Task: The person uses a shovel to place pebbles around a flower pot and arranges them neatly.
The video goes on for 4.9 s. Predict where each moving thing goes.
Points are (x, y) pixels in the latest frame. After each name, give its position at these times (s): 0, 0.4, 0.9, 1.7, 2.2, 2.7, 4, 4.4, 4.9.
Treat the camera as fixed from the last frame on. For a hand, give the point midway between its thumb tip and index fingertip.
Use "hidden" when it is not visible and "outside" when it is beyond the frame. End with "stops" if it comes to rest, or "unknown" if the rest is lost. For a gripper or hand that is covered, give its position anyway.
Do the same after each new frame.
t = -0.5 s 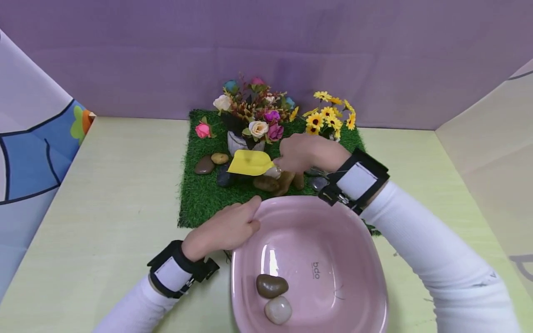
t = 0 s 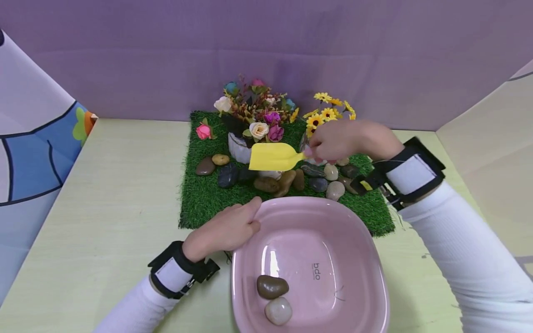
yellow toy shovel: (277, 157) (290, 172) (301, 203) (288, 243) (284, 252) hidden (270, 264) (282, 270) (294, 270)
large brown pebble: (272, 287) (272, 287) (272, 287) (272, 287) (272, 287) (272, 287) (273, 293) (277, 308) (278, 307)
round white pebble: (278, 311) (278, 311) (278, 311) (278, 311) (278, 311) (278, 311) (287, 314) (303, 313) (304, 313)
right hand: (306, 160) (322, 167) (332, 185) (304, 212) (296, 221) unknown

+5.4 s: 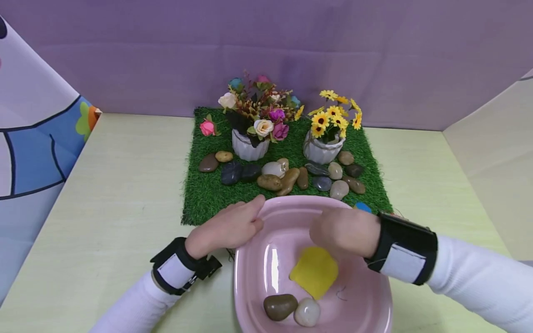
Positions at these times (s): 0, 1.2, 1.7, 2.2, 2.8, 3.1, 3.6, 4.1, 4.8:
yellow toy shovel: (316, 270) (305, 292) (292, 281) (292, 285) (293, 288) (292, 289) (293, 289) (297, 279) (305, 259)
large brown pebble: (281, 306) (273, 295) (270, 290) (271, 294) (270, 296) (269, 294) (270, 290) (274, 279) (285, 254)
round white pebble: (306, 312) (283, 317) (279, 312) (282, 315) (281, 320) (278, 319) (286, 310) (291, 299) (300, 276)
right hand: (327, 241) (333, 276) (308, 266) (309, 268) (305, 272) (304, 273) (306, 272) (310, 260) (332, 236)

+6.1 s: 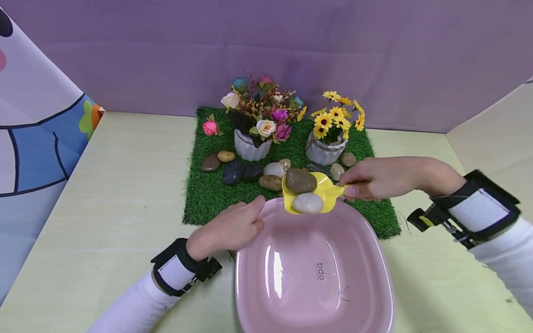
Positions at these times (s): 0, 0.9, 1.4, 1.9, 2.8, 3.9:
yellow toy shovel: (316, 191) (312, 156) (307, 156) (302, 154) (298, 159) (299, 157)
large brown pebble: (301, 180) (299, 142) (297, 142) (293, 140) (281, 149) (281, 148)
round white pebble: (307, 203) (298, 159) (294, 157) (288, 152) (282, 158) (281, 156)
right hand: (340, 196) (330, 167) (325, 168) (316, 167) (308, 174) (314, 167)

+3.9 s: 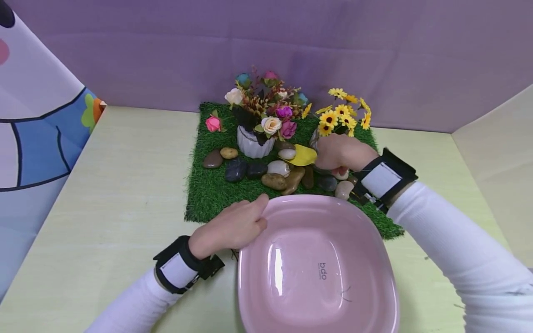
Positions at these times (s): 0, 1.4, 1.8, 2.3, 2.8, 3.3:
yellow toy shovel: (303, 155) (317, 161) (325, 157) (367, 126) (410, 125) (417, 138)
right hand: (319, 166) (335, 175) (347, 176) (385, 160) (416, 160) (415, 168)

